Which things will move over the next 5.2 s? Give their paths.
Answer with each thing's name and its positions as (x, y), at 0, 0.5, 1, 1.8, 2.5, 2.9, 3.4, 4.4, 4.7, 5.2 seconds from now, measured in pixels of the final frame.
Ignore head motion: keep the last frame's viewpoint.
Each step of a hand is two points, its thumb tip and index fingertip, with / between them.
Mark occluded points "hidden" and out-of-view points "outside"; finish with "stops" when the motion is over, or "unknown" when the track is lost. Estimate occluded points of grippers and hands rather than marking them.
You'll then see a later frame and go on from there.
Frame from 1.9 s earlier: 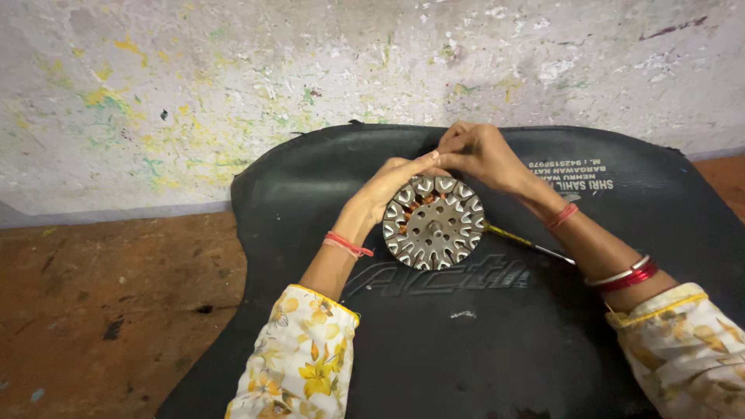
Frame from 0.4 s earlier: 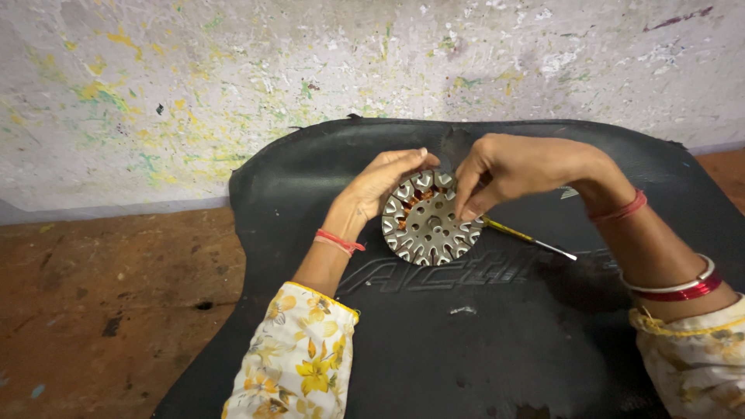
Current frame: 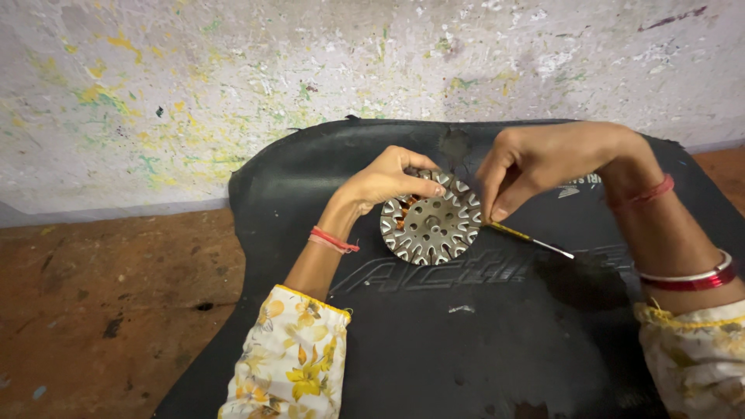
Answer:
thin copper wire: (468, 209) (460, 166) (444, 165) (440, 171) (444, 199) (458, 196) (453, 173) (441, 169) stops
left hand: (438, 193)/(444, 183) (441, 195)/(440, 188) (448, 170)/(457, 174) (423, 168)/(429, 172) (417, 156)/(428, 172) (440, 197)/(442, 189) (440, 198)/(441, 188) (445, 192)/(431, 190) (447, 196)/(451, 180) (443, 188)/(458, 183)
right hand: (501, 224)/(489, 224) (472, 150)/(469, 144) (452, 157)/(451, 155) (448, 164)/(448, 159) (462, 210)/(445, 206) (477, 200)/(464, 198) (459, 160)/(460, 155) (448, 162)/(446, 158) (452, 171)/(448, 168) (450, 179)/(450, 171)

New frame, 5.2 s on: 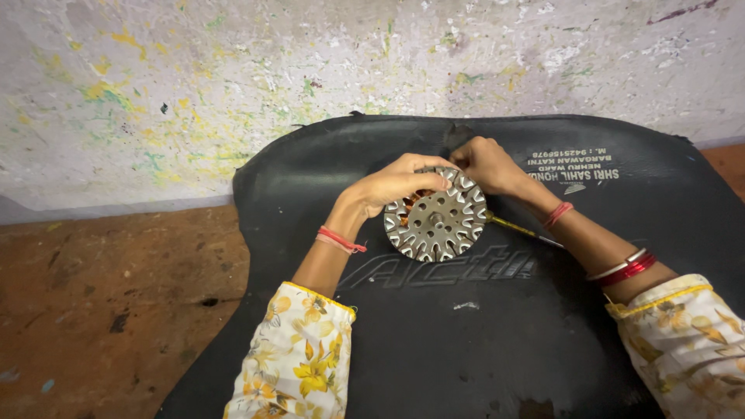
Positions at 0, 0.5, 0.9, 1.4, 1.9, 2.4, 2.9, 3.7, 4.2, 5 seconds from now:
thin copper wire: (448, 162) (450, 160) (470, 144) (474, 141) (478, 140) (456, 152) (464, 177) (457, 175) (455, 171) (440, 176)
left hand: (447, 185)/(462, 180) (448, 190)/(459, 178) (445, 193)/(444, 167) (446, 195)/(453, 170) (435, 217)/(467, 187) (450, 179)/(446, 172) (450, 188)/(444, 185) (456, 218)/(454, 196) (455, 216)/(453, 195) (413, 172)/(436, 174)
right hand: (453, 176)/(454, 168) (461, 150)/(460, 150) (475, 118)/(476, 117) (489, 101)/(490, 105) (503, 83)/(504, 88) (477, 129)/(460, 121) (478, 179)/(471, 178) (461, 172)/(461, 170) (460, 162)/(461, 160) (448, 174)/(445, 174)

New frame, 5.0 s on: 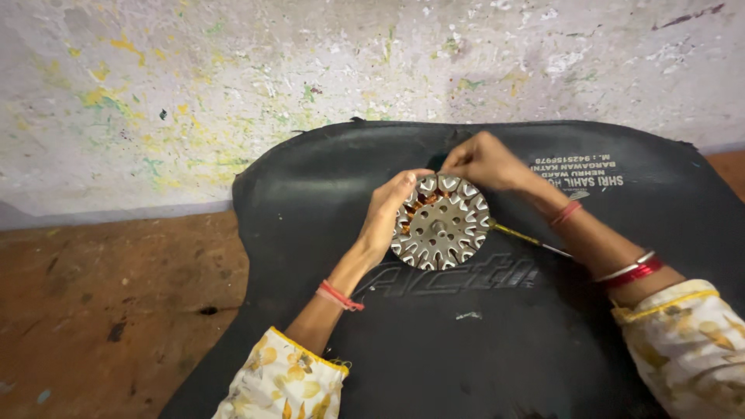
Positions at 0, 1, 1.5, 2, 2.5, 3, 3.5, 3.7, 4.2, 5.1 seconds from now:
thin copper wire: (438, 177) (444, 194) (459, 207) (467, 178) (454, 177) (446, 173) (439, 168) (436, 172) (444, 206) (456, 178)
left hand: (409, 175)/(433, 177) (395, 181)/(421, 175) (419, 204)/(412, 170) (445, 233)/(450, 212) (442, 229)/(445, 209) (389, 174)/(415, 160) (399, 180)/(425, 172) (403, 184)/(415, 162) (405, 184)/(403, 163) (448, 226)/(448, 200)
right hand: (446, 174)/(443, 174) (459, 199)/(448, 194) (475, 224)/(459, 220) (474, 168)/(469, 164) (461, 169)/(458, 166) (446, 183)/(443, 191) (444, 159)/(450, 163) (438, 161)/(441, 166) (454, 220)/(451, 220) (462, 169)/(459, 166)

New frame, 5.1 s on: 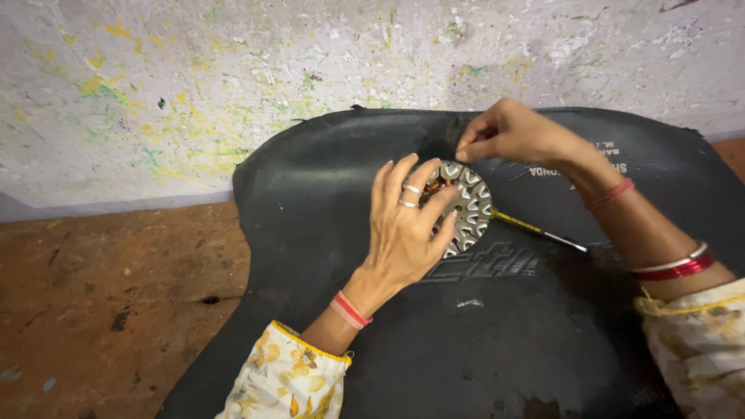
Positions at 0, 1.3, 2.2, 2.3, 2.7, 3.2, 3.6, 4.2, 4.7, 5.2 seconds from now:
round metal fan stator with copper coils: (441, 211) (436, 211) (446, 204) (441, 205) (421, 212) (429, 212) stops
thin copper wire: (460, 166) (508, 200) (454, 129) (449, 133) (437, 143) (445, 158) (437, 179) (456, 212) (476, 225) (492, 185)
left hand: (452, 215)/(452, 188) (419, 183)/(429, 186) (401, 157)/(431, 158) (383, 133)/(420, 137) (427, 147)/(439, 148) (408, 158)/(414, 160) (410, 158)/(417, 158) (420, 151)/(433, 160) (439, 205)/(438, 191) (451, 217)/(440, 183)
right hand: (466, 158)/(463, 155) (541, 206)/(537, 214) (468, 93)/(474, 88) (460, 107)/(468, 100) (445, 129)/(443, 123) (461, 150)/(457, 137) (446, 181)/(441, 169) (481, 238)/(467, 235) (505, 240)/(494, 243) (516, 165)/(512, 167)

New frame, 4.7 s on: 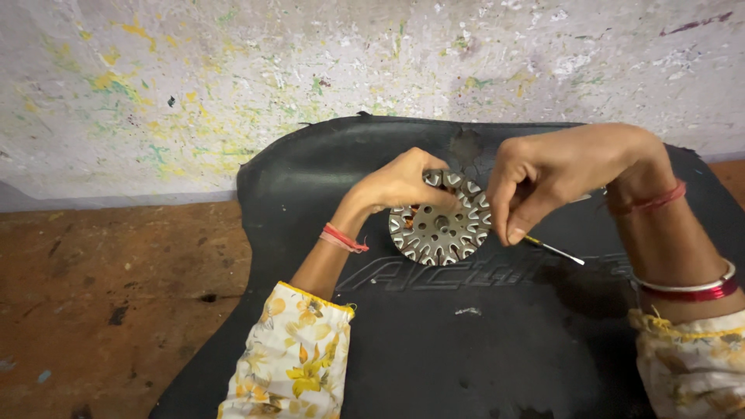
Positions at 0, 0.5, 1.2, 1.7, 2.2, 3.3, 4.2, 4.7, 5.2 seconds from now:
thin copper wire: (487, 226) (502, 191) (480, 154) (472, 160) (469, 156) (461, 161) (454, 187) (456, 195) (467, 208)
left hand: (449, 209)/(447, 196) (460, 221)/(449, 189) (466, 208)/(458, 162) (462, 204)/(458, 162) (459, 206)/(457, 164) (462, 192)/(471, 176) (435, 131)/(444, 161) (435, 137)/(441, 163) (436, 150)/(440, 155)
right hand: (515, 241)/(503, 244) (525, 173)/(521, 175) (492, 128)/(490, 134) (476, 140)/(472, 144) (473, 136)/(471, 141) (464, 164)/(458, 162) (471, 185)/(455, 179) (479, 201)/(452, 198) (493, 216)/(471, 219)

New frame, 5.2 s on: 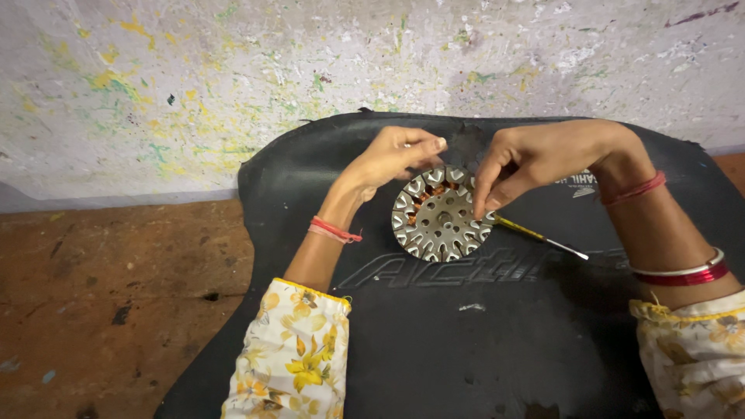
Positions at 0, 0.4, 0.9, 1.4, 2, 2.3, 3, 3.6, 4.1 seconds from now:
thin copper wire: (466, 205) (482, 205) (482, 192) (476, 168) (460, 169) (457, 170) (448, 170) (448, 180) (452, 171)
left hand: (435, 147)/(438, 152) (450, 196)/(453, 185) (449, 202)/(452, 188) (452, 199)/(451, 187) (450, 194)/(452, 167) (455, 155)/(448, 166) (444, 140)/(433, 167) (435, 156)/(441, 160) (439, 162)/(438, 179)
right hand: (492, 212)/(470, 216) (515, 217)/(501, 221) (506, 189)/(495, 184) (486, 156)/(484, 155) (467, 167)/(462, 165) (463, 169)/(458, 166) (454, 162)/(455, 166) (453, 176)/(446, 170) (461, 170)/(459, 171)

